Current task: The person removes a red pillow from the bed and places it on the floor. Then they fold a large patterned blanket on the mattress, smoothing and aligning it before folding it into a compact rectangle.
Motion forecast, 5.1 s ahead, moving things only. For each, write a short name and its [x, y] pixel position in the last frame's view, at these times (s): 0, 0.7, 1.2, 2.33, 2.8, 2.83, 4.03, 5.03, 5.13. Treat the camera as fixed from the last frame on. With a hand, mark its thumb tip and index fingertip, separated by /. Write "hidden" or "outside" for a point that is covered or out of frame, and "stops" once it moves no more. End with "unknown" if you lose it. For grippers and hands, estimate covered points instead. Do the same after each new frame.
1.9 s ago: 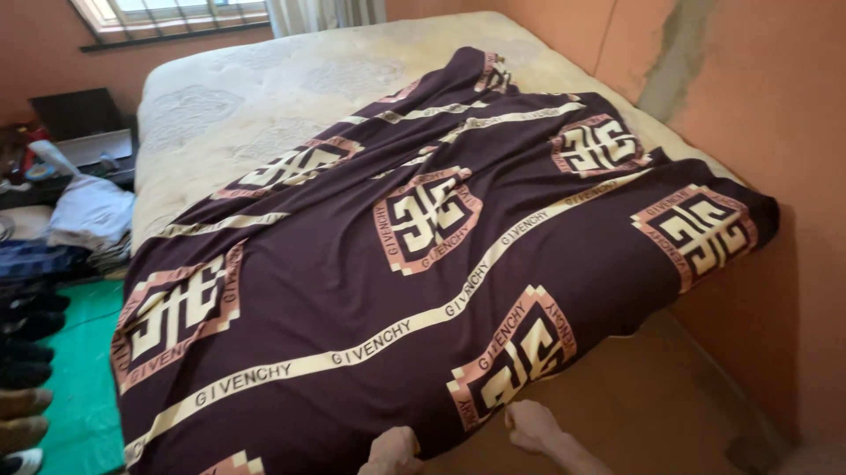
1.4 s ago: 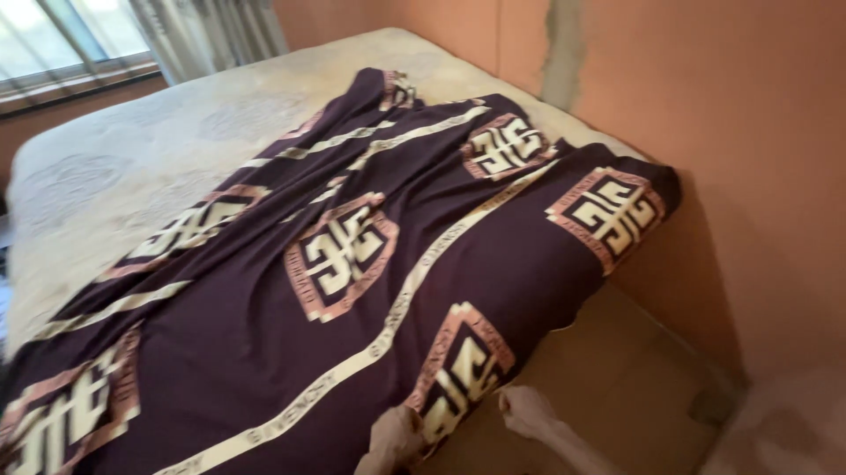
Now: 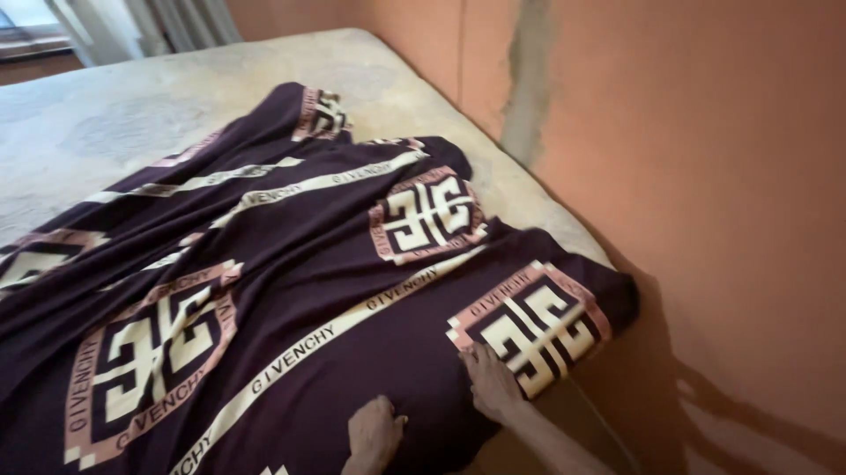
dark purple patterned Givenchy blanket: [284, 297] [285, 320] [315, 323] [370, 229] [360, 248] [359, 252] [442, 197] [458, 177] [465, 172]
left hand: [404, 418]/[391, 416] [452, 446]/[439, 459] [499, 449]/[486, 450] [525, 284]/[527, 286] [534, 306]/[521, 284] [533, 310]/[521, 287] [583, 165]/[564, 195] [511, 130]/[510, 127] [526, 117]/[527, 111]
right hand: [474, 387]/[463, 356] [508, 400]/[512, 387] [556, 366]/[549, 366] unknown

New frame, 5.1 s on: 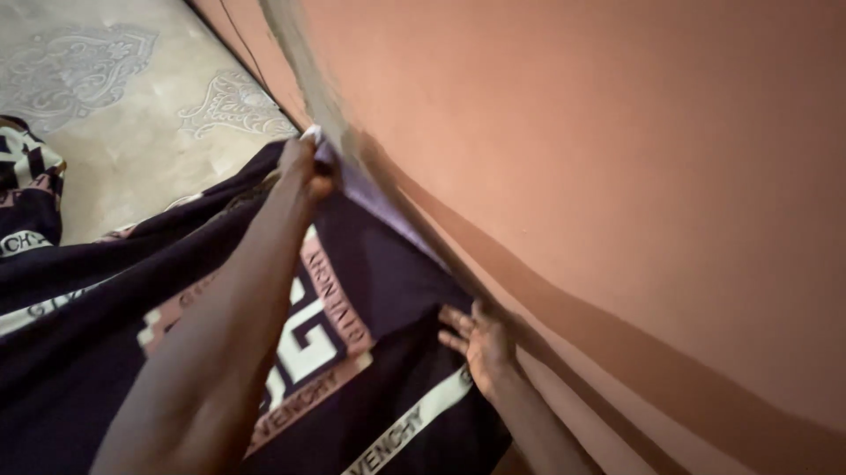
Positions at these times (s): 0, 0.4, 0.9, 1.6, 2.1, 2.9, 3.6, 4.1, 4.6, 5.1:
dark purple patterned Givenchy blanket: [172, 317] [198, 311] [212, 313] [187, 364] [158, 413] outside outside outside outside [27, 438]
left hand: [326, 138]/[325, 129] [328, 140]/[323, 144] [380, 226]/[364, 226] [462, 398]/[465, 384] outside outside outside outside outside outside
right hand: [475, 303]/[473, 296] [440, 332]/[454, 291] [443, 348]/[466, 308] [505, 375]/[492, 338] [535, 428]/[527, 444] [522, 439]/[512, 424] [494, 428]/[491, 409] [487, 457]/[483, 378] [476, 401]/[470, 345] outside

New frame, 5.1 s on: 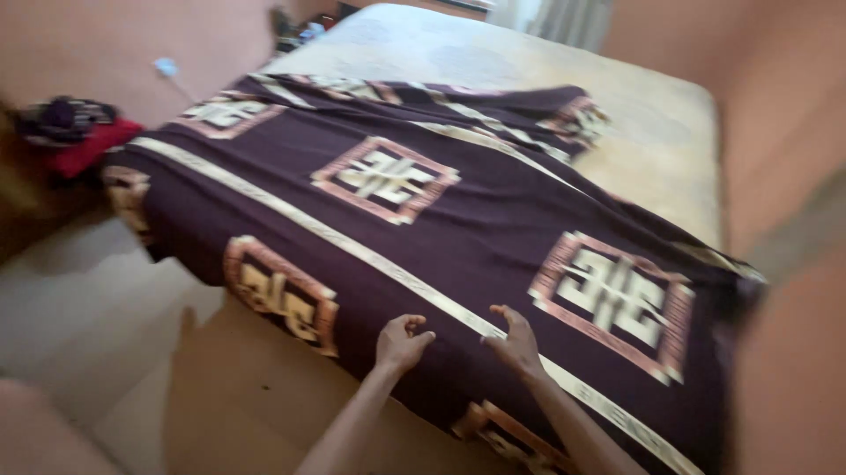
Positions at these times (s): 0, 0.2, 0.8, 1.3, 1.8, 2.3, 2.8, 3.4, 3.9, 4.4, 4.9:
dark purple patterned Givenchy blanket: [423, 218] [423, 218] [423, 218] [423, 218] [359, 167] [344, 165] [339, 171] [348, 172] [407, 191] [427, 195] [424, 196]
left hand: [431, 338]/[422, 323] [371, 320]/[364, 308] [275, 302]/[274, 297] [279, 261]/[282, 264] [297, 283]/[308, 279] [285, 284]/[281, 289] [268, 301]/[269, 307] [319, 313]/[328, 317] [406, 357]/[404, 347] [410, 357]/[416, 354] [407, 366]/[407, 362]
right hand: [487, 343]/[491, 311] [419, 322]/[421, 304] [321, 283]/[323, 281] [330, 267]/[330, 267] [359, 306]/[360, 303] [346, 313]/[340, 316] [332, 332]/[328, 335] [388, 366]/[387, 362] [476, 398]/[492, 386] [505, 395]/[509, 385] [507, 423]/[514, 422]

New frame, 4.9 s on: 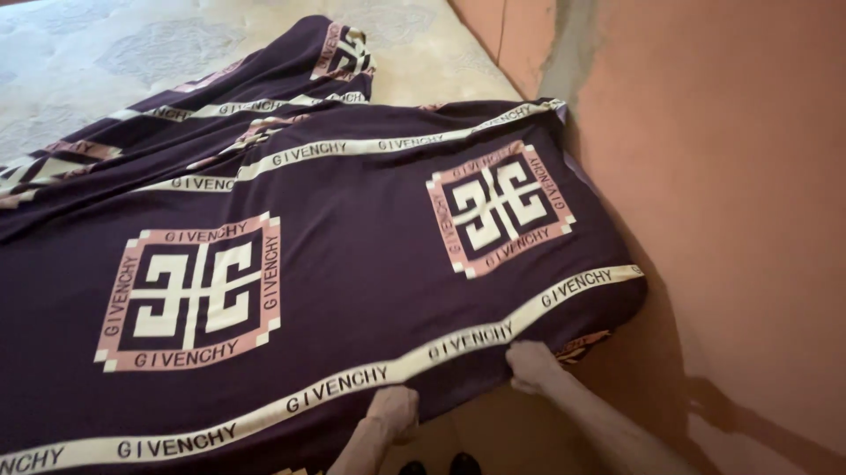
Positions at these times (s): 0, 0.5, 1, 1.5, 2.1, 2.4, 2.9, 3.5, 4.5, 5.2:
dark purple patterned Givenchy blanket: [278, 257] [298, 249] [353, 221] [393, 215] [424, 198] [414, 206] [406, 224] [358, 259] [229, 297] [198, 249]
left hand: [413, 420]/[407, 415] [441, 405]/[430, 407] [517, 355]/[513, 351] [570, 327]/[566, 326] [629, 328]/[610, 297] [596, 330]/[581, 284] [601, 332]/[583, 288] [552, 317]/[529, 289] [216, 458]/[189, 468] outside
right hand: [515, 371]/[518, 365] [543, 374]/[539, 371] [604, 328]/[601, 316] [616, 310]/[610, 307] [636, 315]/[627, 261] [637, 305]/[634, 258] [648, 304]/[634, 270] [585, 282]/[565, 256] [214, 409]/[219, 398] outside

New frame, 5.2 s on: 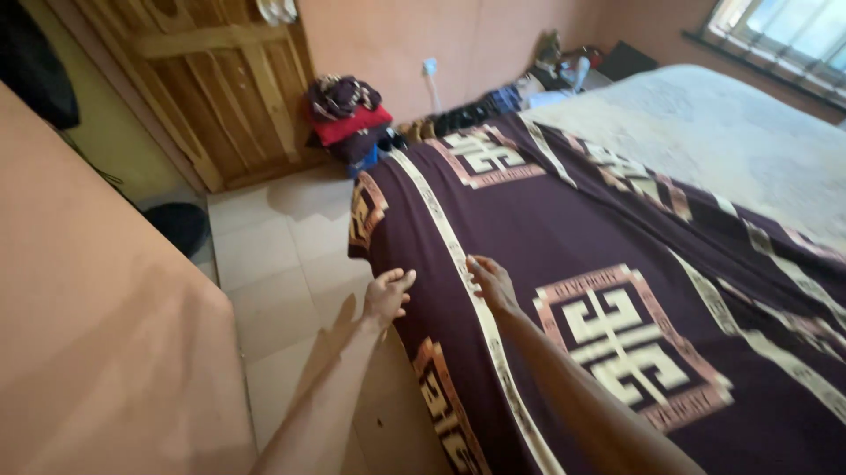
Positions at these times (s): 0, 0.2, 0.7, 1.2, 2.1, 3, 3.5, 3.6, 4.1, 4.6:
dark purple patterned Givenchy blanket: [608, 290] [608, 290] [608, 290] [566, 250] [560, 256] [549, 250] [569, 281] [566, 287] [563, 283] [563, 279]
left hand: [416, 270]/[401, 271] [392, 247]/[379, 251] [365, 236]/[365, 231] [402, 234]/[411, 236] [396, 243]/[401, 246] [377, 250]/[380, 250] [399, 305]/[416, 298] [406, 304]/[416, 304] [409, 292]/[410, 294] [401, 259]/[423, 252]
right hand: [465, 255]/[471, 256] [439, 238]/[450, 238] [420, 246]/[422, 244] [450, 251]/[453, 250] [402, 270]/[414, 265] [390, 268]/[394, 266] [420, 337]/[445, 332] [437, 344]/[442, 335] [435, 329]/[435, 326] [432, 311]/[449, 303]

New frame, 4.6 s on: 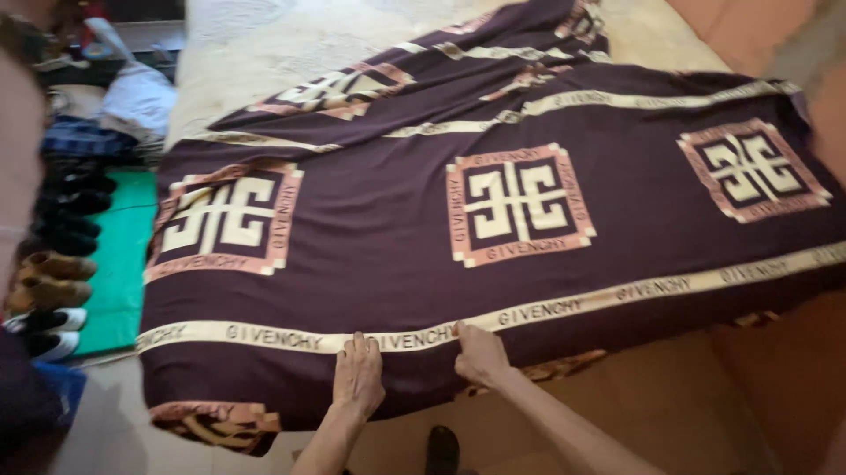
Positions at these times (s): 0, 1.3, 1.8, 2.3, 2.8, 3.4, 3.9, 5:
dark purple patterned Givenchy blanket: [482, 211] [335, 216] [326, 223] [342, 210] [304, 215] [323, 211] [317, 206] [350, 203]
left hand: [371, 377]/[372, 345] [178, 417]/[176, 419] [146, 459]/[147, 448] [152, 391]/[157, 386] [113, 412]/[117, 407] [136, 374]/[139, 375] [112, 385]/[122, 385] [189, 349]/[190, 350]
right hand: [467, 357]/[457, 334] [196, 407]/[198, 413] [173, 432]/[175, 431] [182, 399]/[187, 382] [174, 405]/[174, 409] [213, 410]/[223, 402] [206, 423]/[213, 424] [307, 392]/[302, 391]

